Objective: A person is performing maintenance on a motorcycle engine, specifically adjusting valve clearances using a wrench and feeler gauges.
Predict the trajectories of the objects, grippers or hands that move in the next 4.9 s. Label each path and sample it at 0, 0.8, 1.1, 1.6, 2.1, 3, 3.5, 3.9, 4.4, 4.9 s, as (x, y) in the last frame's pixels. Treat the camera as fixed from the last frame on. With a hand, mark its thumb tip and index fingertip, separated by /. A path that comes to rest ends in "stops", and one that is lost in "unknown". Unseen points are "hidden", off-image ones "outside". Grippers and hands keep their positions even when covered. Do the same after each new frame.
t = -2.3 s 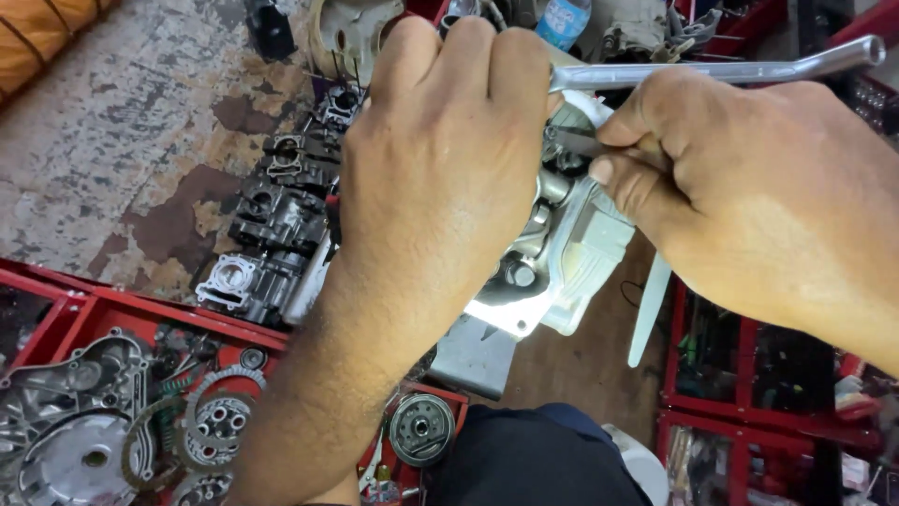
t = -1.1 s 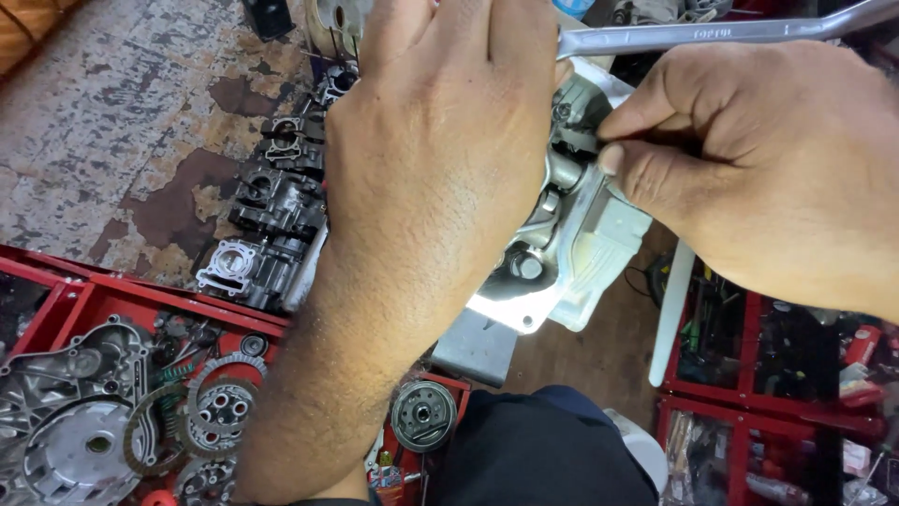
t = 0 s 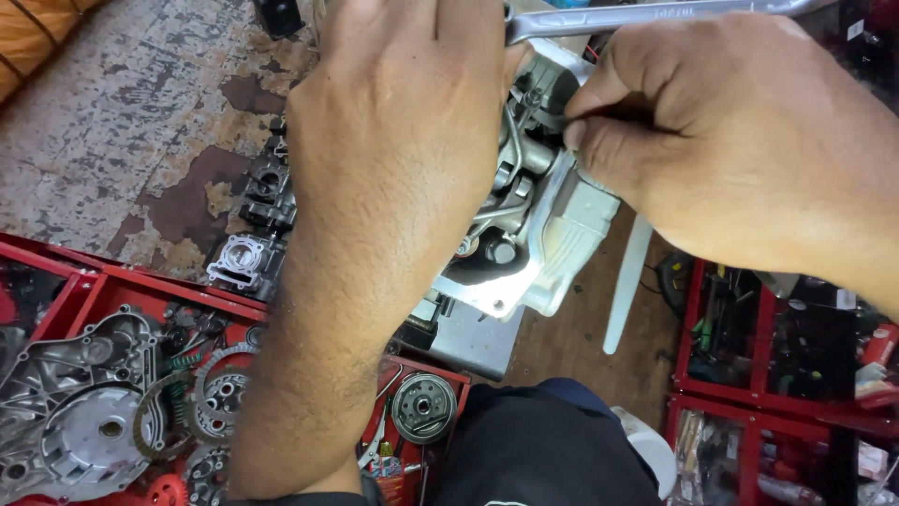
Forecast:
silver offset ring wrench: (671, 14) (688, 1) outside (637, 418) (509, 285) hidden hidden hidden hidden hidden
steel feeler gauge: (590, 141) (602, 124) (696, 69) outside outside (466, 19) (464, 52) hidden hidden hidden
small T-shaped valve adjusting tool: hidden hidden outside hidden hidden hidden (602, 173) outside outside outside
left hand: (517, 62)/(476, 0) (514, 56)/(464, 2) (526, 35)/(464, 19) (432, 370)/(414, 366) (509, 328)/(498, 332) (477, 356)/(462, 352) (607, 161)/(594, 137) outside outside outside
right hand: (581, 125)/(579, 132) (614, 133)/(593, 117) (734, 78)/(719, 33) unknown

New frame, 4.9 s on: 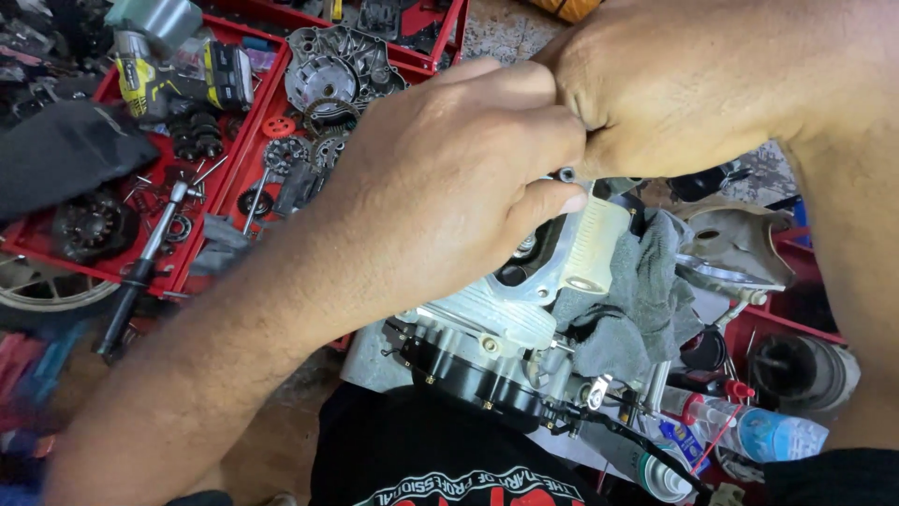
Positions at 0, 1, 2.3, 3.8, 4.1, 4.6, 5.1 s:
small T-shaped valve adjusting tool: (566, 176) (562, 173) (560, 170) (501, 167) (494, 158) (507, 160) (507, 211)
left hand: (574, 206)/(548, 170) (561, 191)/(554, 186) (571, 192)/(542, 159) (512, 183)/(502, 163) (477, 163)/(500, 150) (522, 186)/(523, 165) (551, 182)/(538, 173)
right hand: (567, 177)/(623, 178) (564, 180)/(608, 178) (573, 173)/(618, 184) (535, 158)/(562, 177) (578, 147)/(552, 166) (577, 148)/(567, 170) (586, 143)/(612, 166)

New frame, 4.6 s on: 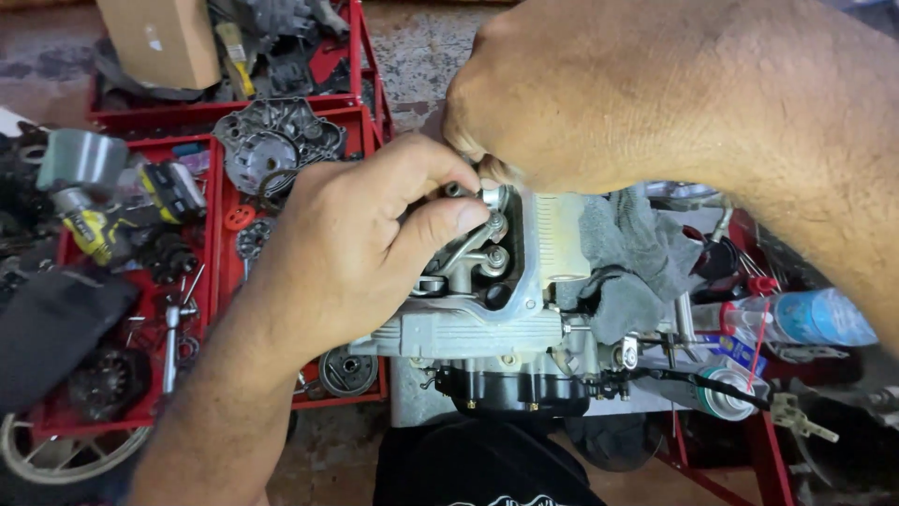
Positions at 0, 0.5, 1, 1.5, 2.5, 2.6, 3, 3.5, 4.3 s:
small T-shaped valve adjusting tool: (452, 191) (471, 240) (469, 234) (481, 216) (453, 224) (451, 224) (474, 197) (478, 180) (492, 184)
left hand: (476, 210)/(469, 189) (501, 197)/(485, 194) (502, 196)/(501, 182) (476, 211)/(498, 201) (486, 234)/(480, 230) (486, 237)/(490, 213) (501, 219)/(461, 187) (503, 196)/(488, 168) (511, 191)/(520, 180)
right hand: (513, 147)/(514, 169) (521, 137)/(553, 149) (516, 132)/(544, 140) (510, 147)/(526, 167) (494, 169)/(512, 165) (494, 161)/(512, 171) (489, 161)/(509, 169) (513, 145)/(539, 153) (514, 133)/(547, 138)

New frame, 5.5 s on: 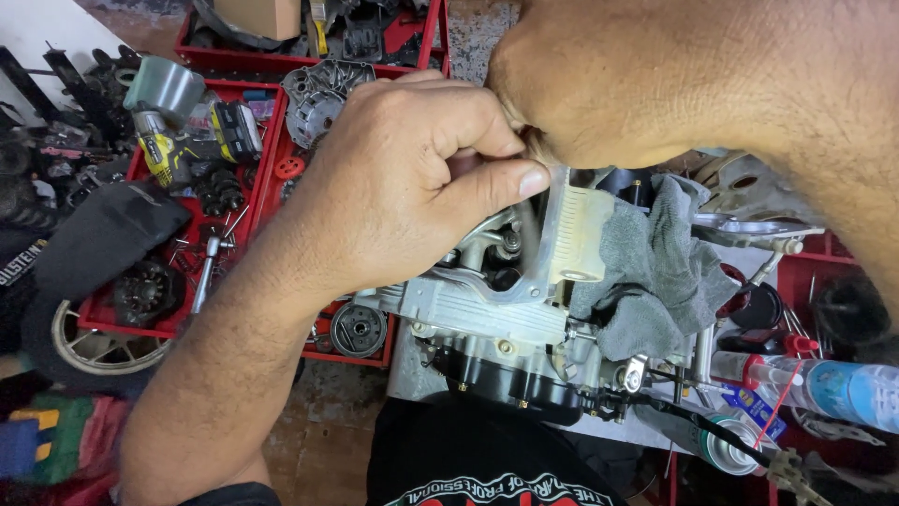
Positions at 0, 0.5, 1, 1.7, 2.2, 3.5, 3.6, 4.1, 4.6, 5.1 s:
steel feeler gauge: hidden hidden (521, 176) (528, 185) (535, 183) (521, 203) (516, 192) (512, 148) (546, 167) hidden
small T-shaped valve adjusting tool: (525, 211) (483, 189) (439, 167) (455, 198) (465, 229) (295, 273) (289, 292) (286, 303) (282, 263) (290, 311)
left hand: (541, 170)/(494, 179) (513, 156)/(506, 151) (438, 163)/(436, 144) (482, 163)/(483, 153) (516, 172)/(501, 170) (281, 251)/(289, 232) (274, 285)/(278, 265) (274, 294)/(276, 284) (280, 254)/(288, 248) (286, 278)/(297, 292)
right hand: (572, 118)/(601, 132) (519, 160)/(544, 166) (524, 168)/(545, 156) (558, 138)/(568, 153) (531, 154)/(548, 153) (526, 216)/(520, 214) (528, 220)/(532, 192) (537, 234)/(559, 203) (567, 254)/(547, 234) (436, 414)/(439, 405)

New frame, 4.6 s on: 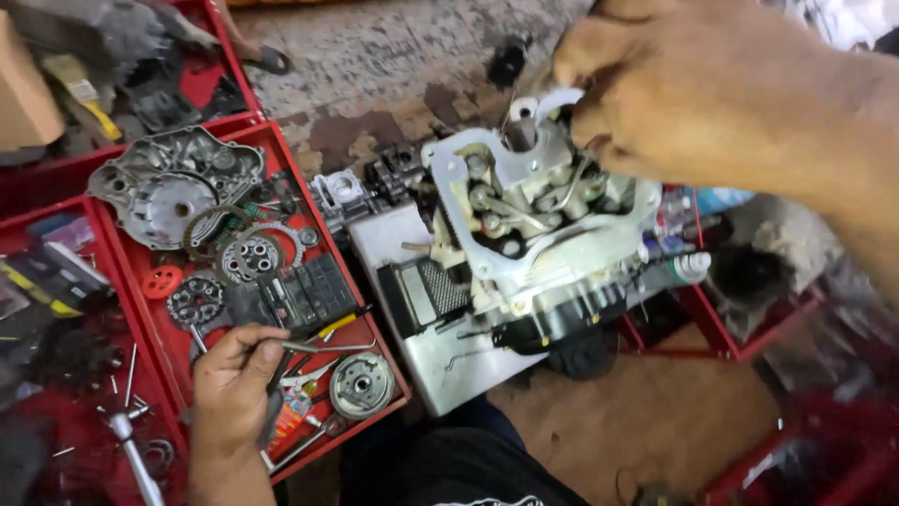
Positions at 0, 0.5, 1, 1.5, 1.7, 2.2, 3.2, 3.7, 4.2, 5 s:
silver offset ring wrench: (485, 353) (485, 353) (496, 363) (777, 392) (767, 364) (722, 174) (695, 141) (663, 137) (644, 144) (661, 103)
steel feeler gauge: (559, 101) hidden hidden hidden hidden (680, 118) (680, 118) hidden hidden hidden
small T-shaped valve adjusting tool: (285, 351) (315, 395) (369, 441) (599, 315) (608, 303) (630, 116) (623, 108) (613, 114) (611, 107) hidden
left hand: (278, 344)/(281, 333) (292, 366)/(309, 374) (375, 445)/(385, 423) (597, 334)/(618, 319) (602, 309)/(621, 290) (619, 132)/(617, 128) (606, 117)/(596, 114) (604, 114)/(590, 114) (595, 122)/(570, 117) (618, 130)/(598, 132)
right hand: (617, 156)/(590, 151) (503, 384)/(499, 376) (497, 381)/(508, 383) (712, 384)/(735, 374) (694, 341)/(716, 339) (711, 177)/(736, 176) (691, 160)/(699, 131) (677, 150)/(669, 126) (669, 153)/(717, 169) (678, 100)/(719, 128)

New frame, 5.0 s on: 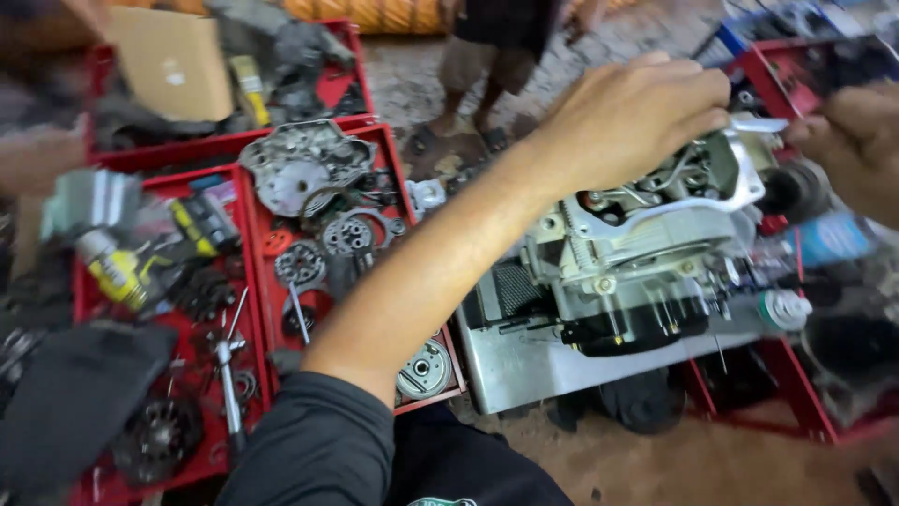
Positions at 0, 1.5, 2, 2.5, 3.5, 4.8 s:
silver offset ring wrench: (770, 125) (822, 83) (463, 140) (410, 360) (424, 336) (410, 282)
small T-shaped valve adjusting tool: hidden (752, 76) (441, 271) (435, 429) (436, 402) (394, 351)
left hand: (727, 126)/(706, 129) (763, 96)/(752, 65) (466, 262)/(464, 265) (440, 418)/(441, 413) (447, 392)/(446, 389) (409, 349)/(414, 346)
right hand: (789, 122)/(832, 153) (851, 67)/outside (679, 75)/(640, 84) (667, 121)/(594, 126) (696, 105)/(670, 74) (678, 109)/(676, 91)

